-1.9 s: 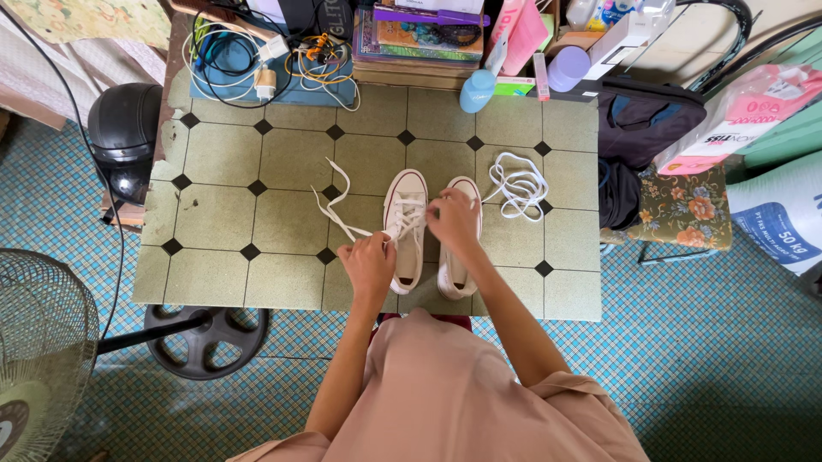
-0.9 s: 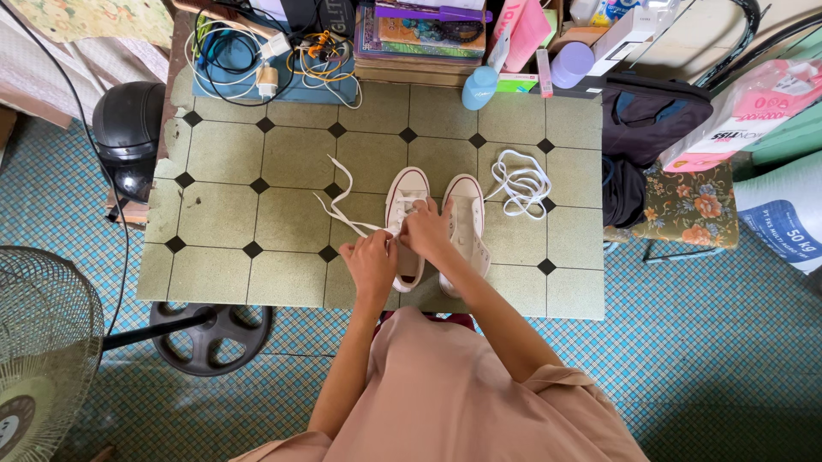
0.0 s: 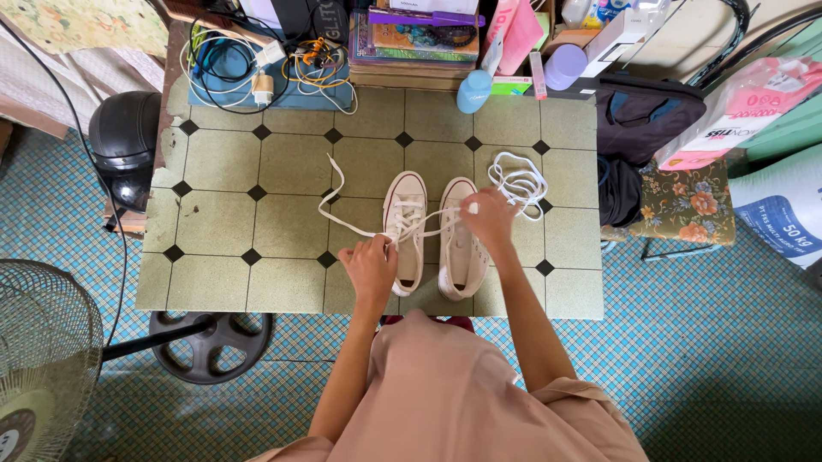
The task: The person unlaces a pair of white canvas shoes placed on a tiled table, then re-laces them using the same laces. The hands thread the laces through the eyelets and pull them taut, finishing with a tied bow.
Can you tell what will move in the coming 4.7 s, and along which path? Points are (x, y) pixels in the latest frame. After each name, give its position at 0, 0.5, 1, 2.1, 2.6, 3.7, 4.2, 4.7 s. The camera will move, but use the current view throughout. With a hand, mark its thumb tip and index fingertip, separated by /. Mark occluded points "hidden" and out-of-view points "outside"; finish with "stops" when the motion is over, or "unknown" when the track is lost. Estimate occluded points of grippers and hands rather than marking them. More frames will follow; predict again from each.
right hand: (462, 213)/(463, 210) (406, 247)/(403, 238) (424, 228)/(425, 225) (484, 204)/(491, 193) (411, 240)/(424, 237) (411, 233)/(413, 228) (439, 220)/(444, 218) (407, 238)/(409, 229)

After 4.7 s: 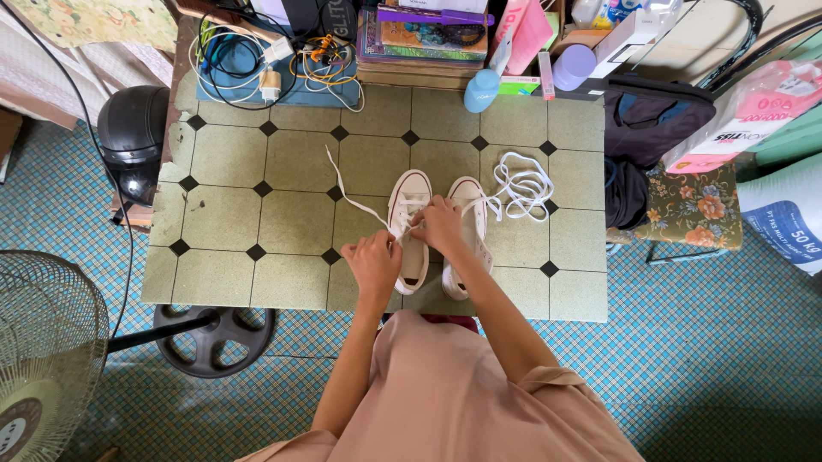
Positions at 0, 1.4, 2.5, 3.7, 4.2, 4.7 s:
white shoelace: (408, 222) (406, 220) (421, 225) (432, 223) (419, 222) (417, 212)
left hand: (393, 241)/(390, 244) (394, 241)/(391, 245) (393, 242)/(392, 245) (395, 242)/(393, 245) (403, 241)/(401, 240) (418, 231)/(413, 228)
right hand: (412, 236)/(415, 226) (412, 233)/(416, 225) (454, 214)/(456, 202) (510, 194)/(514, 186) (432, 227)/(448, 230) (429, 238)/(434, 239)

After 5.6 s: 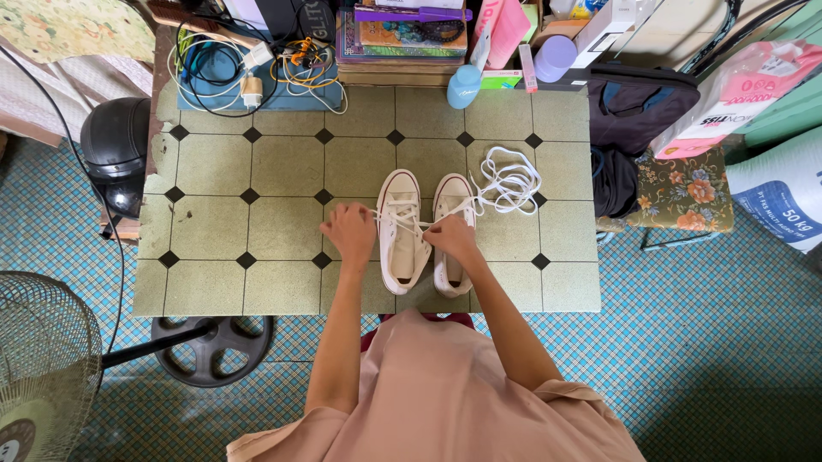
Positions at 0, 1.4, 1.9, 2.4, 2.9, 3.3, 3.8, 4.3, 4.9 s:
left hand: (367, 212)/(364, 212) (363, 201)/(359, 202) (408, 224)/(406, 219) (396, 211)/(392, 215) (352, 189)/(348, 191) (393, 220)/(390, 214) (392, 210)/(388, 213) (357, 195)/(353, 197) (409, 218)/(405, 220)

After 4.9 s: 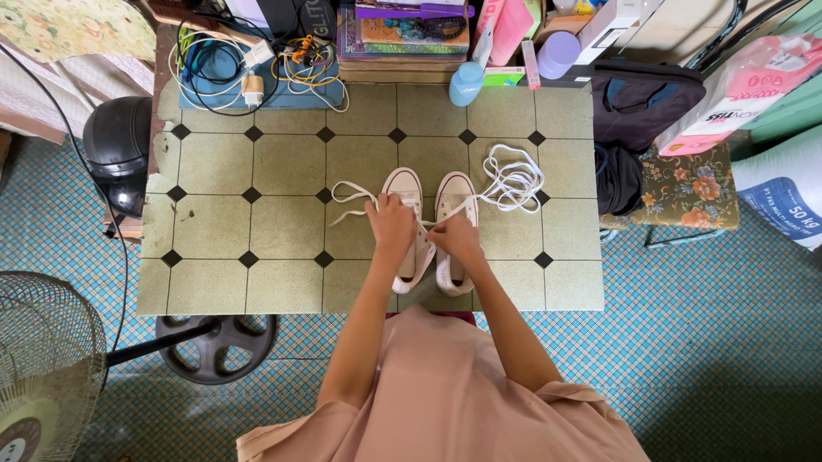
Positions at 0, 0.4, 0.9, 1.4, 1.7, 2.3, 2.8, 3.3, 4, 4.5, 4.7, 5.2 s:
white shoelace: (414, 214) (413, 213) (401, 214) (400, 214) (410, 211) (409, 211) (396, 214) (403, 213) (410, 211) (394, 214) (395, 214) (371, 204)
left hand: (409, 217)/(405, 219) (407, 219)/(406, 218) (376, 209)/(374, 206) (375, 216)/(368, 205) (407, 219)/(404, 217) (400, 211)/(395, 213) (345, 202)/(340, 202) (385, 207)/(382, 206) (398, 207)/(393, 215) (351, 207)/(349, 208) (359, 215)/(351, 208) (413, 223)/(409, 220)

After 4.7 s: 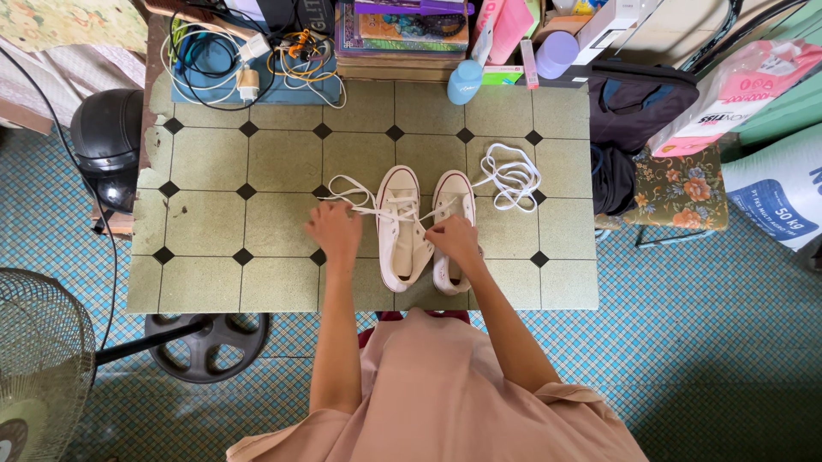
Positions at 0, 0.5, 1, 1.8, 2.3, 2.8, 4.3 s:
white shoelace: (392, 212) (367, 202) (396, 208) (372, 194) (370, 198) (371, 199) (383, 206)
left hand: (356, 212)/(348, 206) (410, 222)/(406, 218) (381, 204)/(378, 202) (394, 217)/(381, 205) (390, 234)/(385, 217) (378, 231)/(377, 231) (379, 233)/(379, 235)
right hand: (431, 235)/(431, 234) (431, 234)/(432, 235) (430, 234)/(432, 234) (429, 235)/(431, 235) (423, 236)/(425, 223) (402, 235)/(391, 216) (408, 213)/(409, 200)

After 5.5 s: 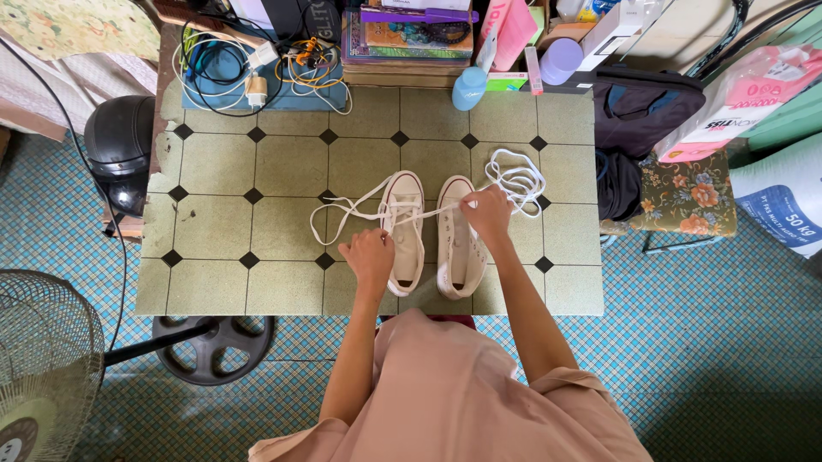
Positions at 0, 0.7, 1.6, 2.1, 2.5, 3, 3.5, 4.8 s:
right hand: (460, 206)/(462, 204) (403, 230)/(402, 221) (480, 203)/(483, 201) (413, 224)/(413, 215) (404, 230)/(402, 225) (427, 208)/(427, 205) (477, 189)/(479, 185) (404, 224)/(398, 213)

